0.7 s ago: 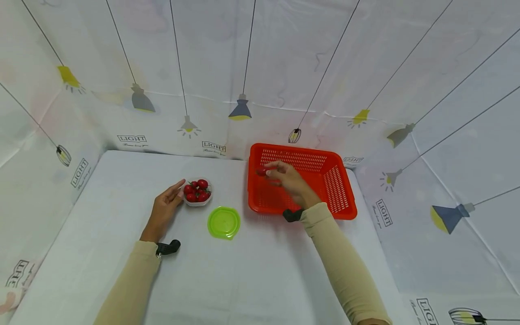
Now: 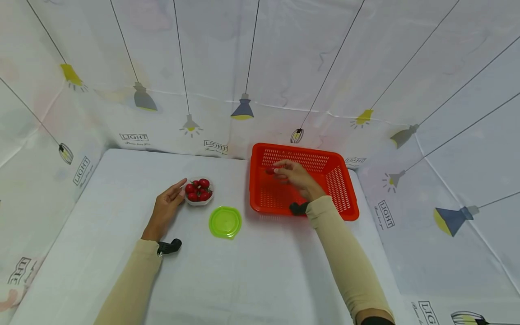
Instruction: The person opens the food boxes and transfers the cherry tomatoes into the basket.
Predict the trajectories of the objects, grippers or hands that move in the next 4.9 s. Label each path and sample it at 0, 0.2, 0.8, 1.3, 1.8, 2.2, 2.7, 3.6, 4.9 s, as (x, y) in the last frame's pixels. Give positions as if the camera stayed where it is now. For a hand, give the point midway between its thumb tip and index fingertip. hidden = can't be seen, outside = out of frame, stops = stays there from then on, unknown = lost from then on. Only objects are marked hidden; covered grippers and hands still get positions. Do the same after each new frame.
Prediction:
red cherry tomato: (270, 171) (270, 172) (272, 172) (271, 174) (271, 175) (271, 177) (270, 182) stops
right hand: (280, 169) (280, 169) (282, 170) (280, 172) (280, 173) (279, 174) (279, 180) (276, 183) (254, 166)

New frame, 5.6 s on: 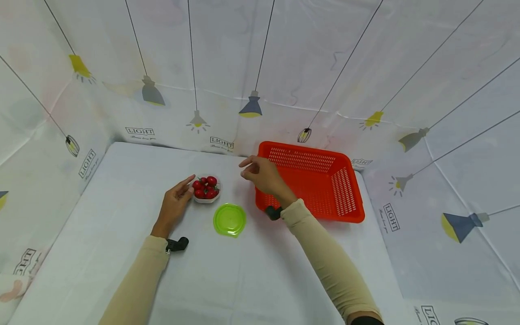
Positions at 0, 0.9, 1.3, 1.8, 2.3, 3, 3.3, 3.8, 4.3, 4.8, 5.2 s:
right hand: (247, 171) (232, 178) (226, 181) (224, 179) (223, 180) (220, 182) stops

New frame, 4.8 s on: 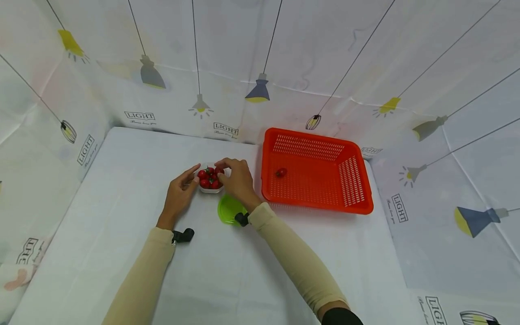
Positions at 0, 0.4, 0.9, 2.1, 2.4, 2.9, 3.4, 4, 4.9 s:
red cherry tomato: (218, 172) (219, 175) (218, 174) (214, 174) (213, 173) (211, 165) (219, 158) (248, 151) (284, 151)
right hand: (224, 170) (223, 173) (225, 173) (219, 176) (219, 173) (219, 166) (226, 159) (253, 152) (289, 154)

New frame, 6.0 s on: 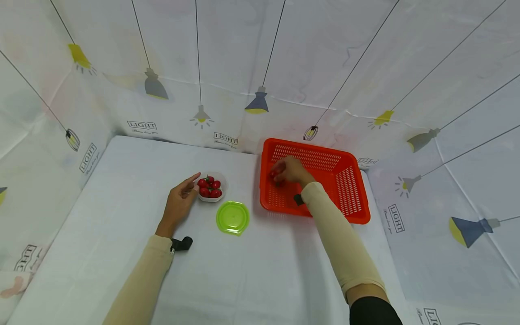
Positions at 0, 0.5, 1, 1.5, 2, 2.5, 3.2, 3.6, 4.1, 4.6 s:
red cherry tomato: (204, 191) (204, 191) (204, 191) (204, 191) (204, 191) (204, 191) (205, 190) (206, 185) (208, 184) (210, 182)
right hand: (279, 175) (277, 177) (276, 156) (249, 161) (220, 180) (211, 190) (211, 191) (213, 186) (215, 185) (217, 182)

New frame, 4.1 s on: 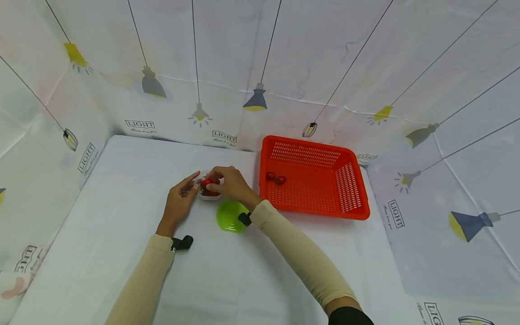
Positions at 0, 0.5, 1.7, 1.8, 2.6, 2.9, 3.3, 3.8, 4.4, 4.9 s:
red cherry tomato: (207, 182) (209, 180) (212, 182) (212, 182) (215, 181) (219, 178) (222, 173) (224, 170) (235, 161) (264, 154)
right hand: (215, 183) (216, 180) (219, 184) (220, 183) (223, 182) (225, 179) (228, 175) (229, 171) (240, 162) (269, 154)

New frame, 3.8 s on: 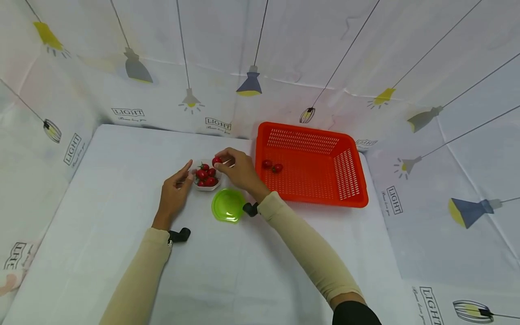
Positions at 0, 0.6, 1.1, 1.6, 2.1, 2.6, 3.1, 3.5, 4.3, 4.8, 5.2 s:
red cherry tomato: (217, 162) (227, 152) (259, 144) (274, 149) (277, 156) stops
right hand: (223, 161) (234, 152) (264, 143) (280, 148) (283, 156) (283, 160) (286, 156) (277, 137) (223, 155) (213, 166) (211, 171)

